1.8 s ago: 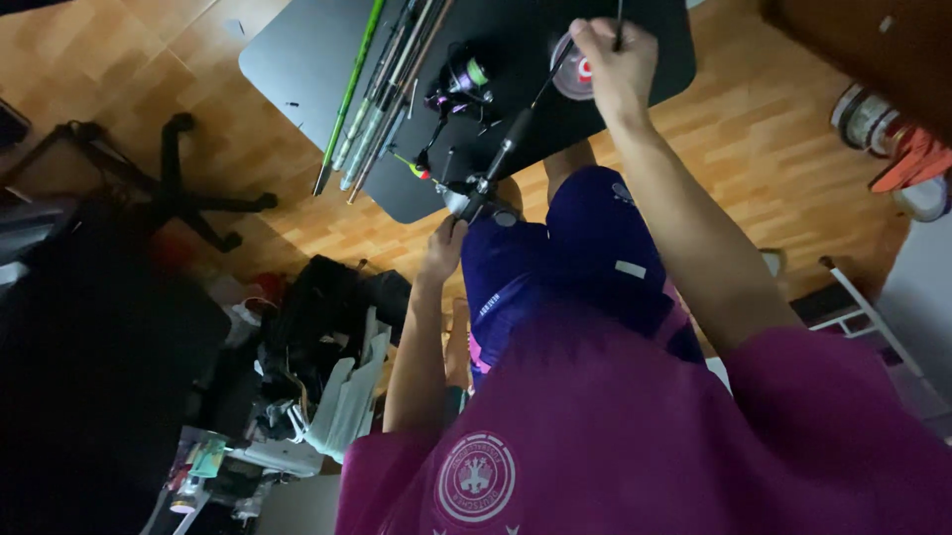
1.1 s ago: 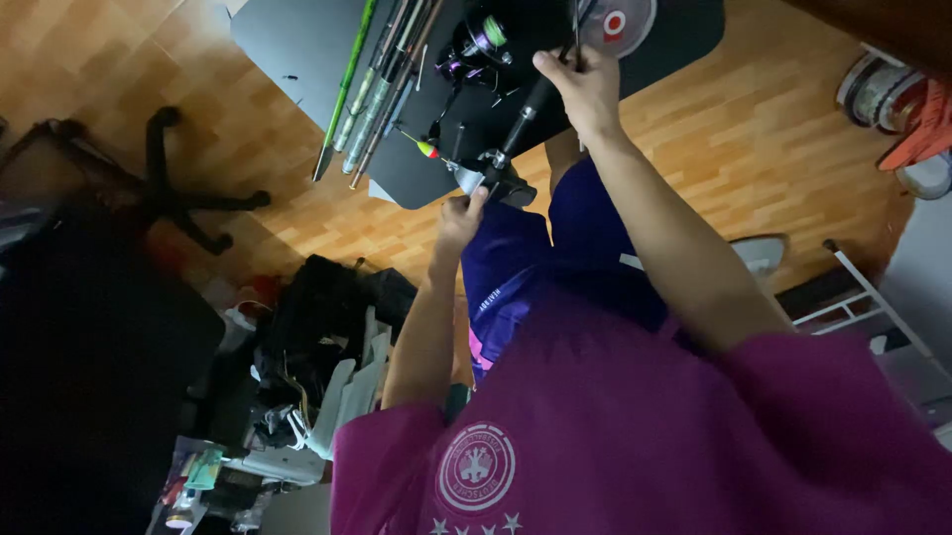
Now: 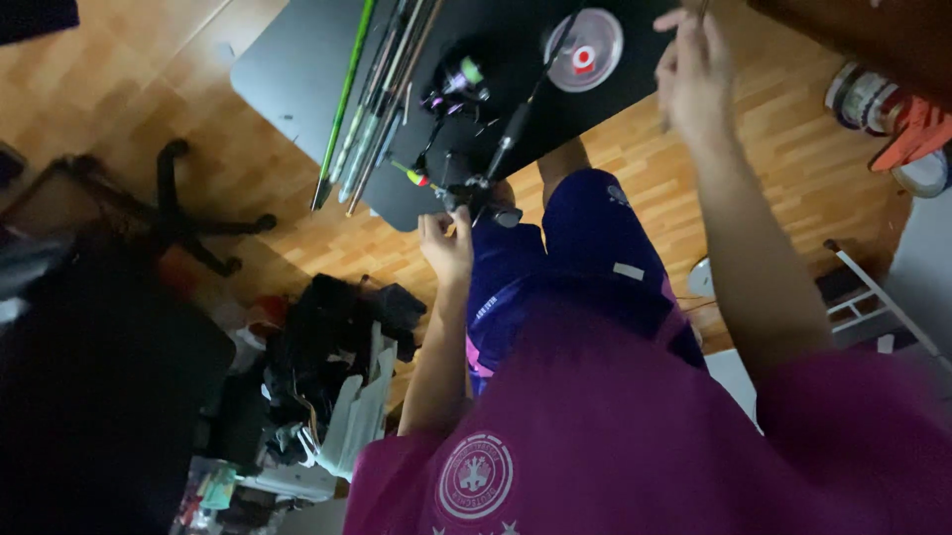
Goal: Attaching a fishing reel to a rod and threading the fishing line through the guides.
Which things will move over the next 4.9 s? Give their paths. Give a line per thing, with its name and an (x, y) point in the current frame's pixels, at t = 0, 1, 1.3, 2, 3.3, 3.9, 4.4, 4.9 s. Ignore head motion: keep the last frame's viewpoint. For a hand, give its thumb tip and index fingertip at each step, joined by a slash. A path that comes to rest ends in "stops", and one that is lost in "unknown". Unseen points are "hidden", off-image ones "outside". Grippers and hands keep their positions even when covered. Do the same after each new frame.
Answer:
black fishing rod with mounted reel: (516, 123) (512, 154) (510, 163) (547, 130) (535, 141) (538, 128) (538, 130) (530, 122)
thin fishing rod tip section: (684, 59) hidden hidden (632, 79) (620, 91) (628, 78) (615, 75) (602, 73)
left hand: (461, 206)/(451, 216) outside (444, 248)/(423, 232) (479, 170)/(486, 169) (474, 196)/(465, 206) (456, 178)/(454, 179) (460, 212)/(465, 188) (457, 170)/(443, 173)
right hand: (692, 21)/(662, 34) outside outside (637, 34)/(637, 37) (613, 35)/(611, 45) (617, 17)/(618, 25) unknown

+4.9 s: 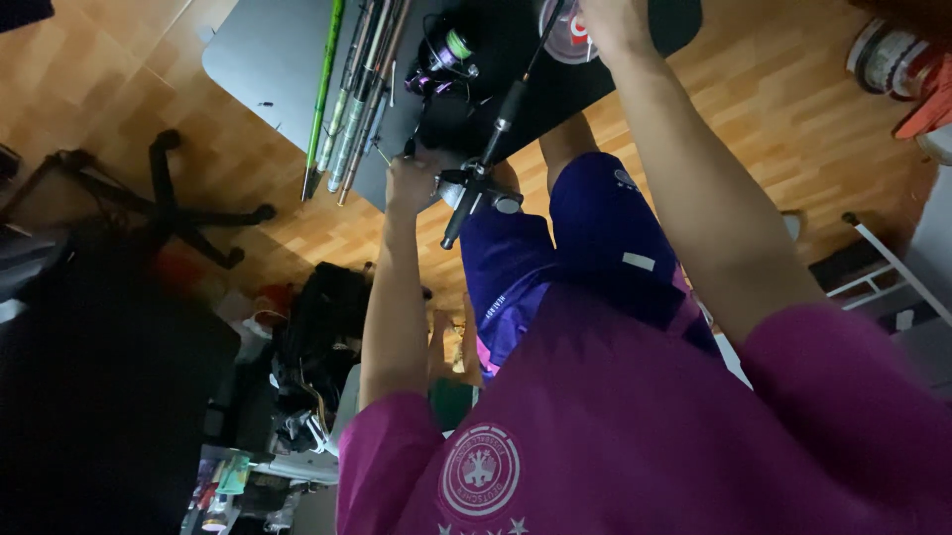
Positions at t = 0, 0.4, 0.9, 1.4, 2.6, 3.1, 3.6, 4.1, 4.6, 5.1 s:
black fishing rod with mounted reel: (512, 104) (512, 102) (529, 95) (499, 210) (461, 266) (459, 269) (465, 276) stops
thin fishing rod tip section: (589, 48) (587, 47) (608, 23) (599, 128) hidden hidden outside outside hidden hidden
left hand: (440, 159)/(426, 163) (435, 204)/(429, 199) (478, 234)/(464, 227) (500, 242)/(505, 235) (460, 322)/(466, 311) (460, 321)/(467, 313) (463, 322)/(472, 314) (465, 318)/(471, 318) (465, 318)/(473, 317) (462, 312)/(468, 306)
right hand: outside outside outside (605, 54)/(570, 64) unknown

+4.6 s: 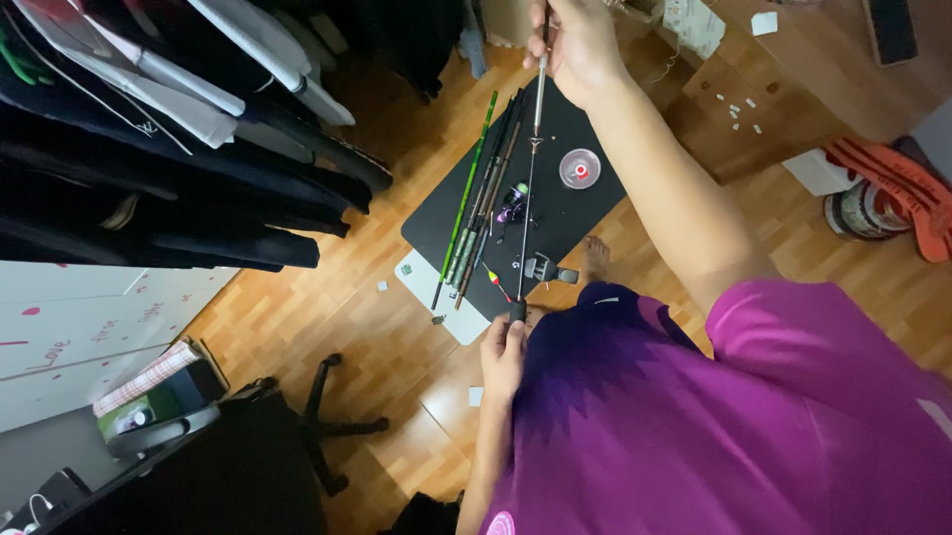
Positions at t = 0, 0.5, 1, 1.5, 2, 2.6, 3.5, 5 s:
black fishing rod with mounted reel: (519, 302) (516, 299) (516, 300) (517, 298) (518, 299) (517, 298) (525, 304) (545, 183)
thin fishing rod tip section: (546, 27) (534, 24) (533, 23) (535, 23) (540, 25) (535, 24) (541, 47) outside
left hand: (517, 323)/(524, 329) (515, 320)/(521, 322) (516, 320)/(522, 319) (516, 320)/(521, 316) (517, 321)/(523, 321) (518, 320)/(521, 314) (526, 324)/(531, 332) (554, 209)/(544, 206)
right hand: outside/(543, 10) (540, 23)/(522, 35) (536, 50)/(522, 34) (534, 55)/(521, 66) (536, 55)/(532, 61) (535, 56)/(526, 59) (539, 73)/(532, 83) outside

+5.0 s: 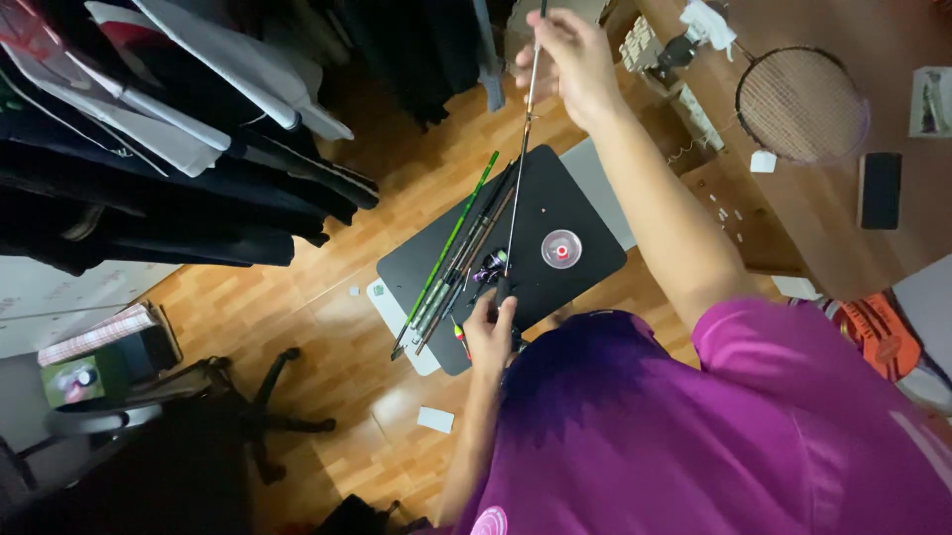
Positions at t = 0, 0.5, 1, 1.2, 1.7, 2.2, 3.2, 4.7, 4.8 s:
black fishing rod with mounted reel: (504, 282) (505, 280) (491, 297) (493, 303) (498, 317) stops
left hand: (511, 300)/(504, 292) (507, 298)/(511, 291) (499, 316)/(490, 306) (502, 320)/(494, 308) (500, 333)/(510, 335) (501, 337)/(512, 341) (498, 337)/(510, 344) (499, 336)/(509, 332) (499, 338)/(509, 333)

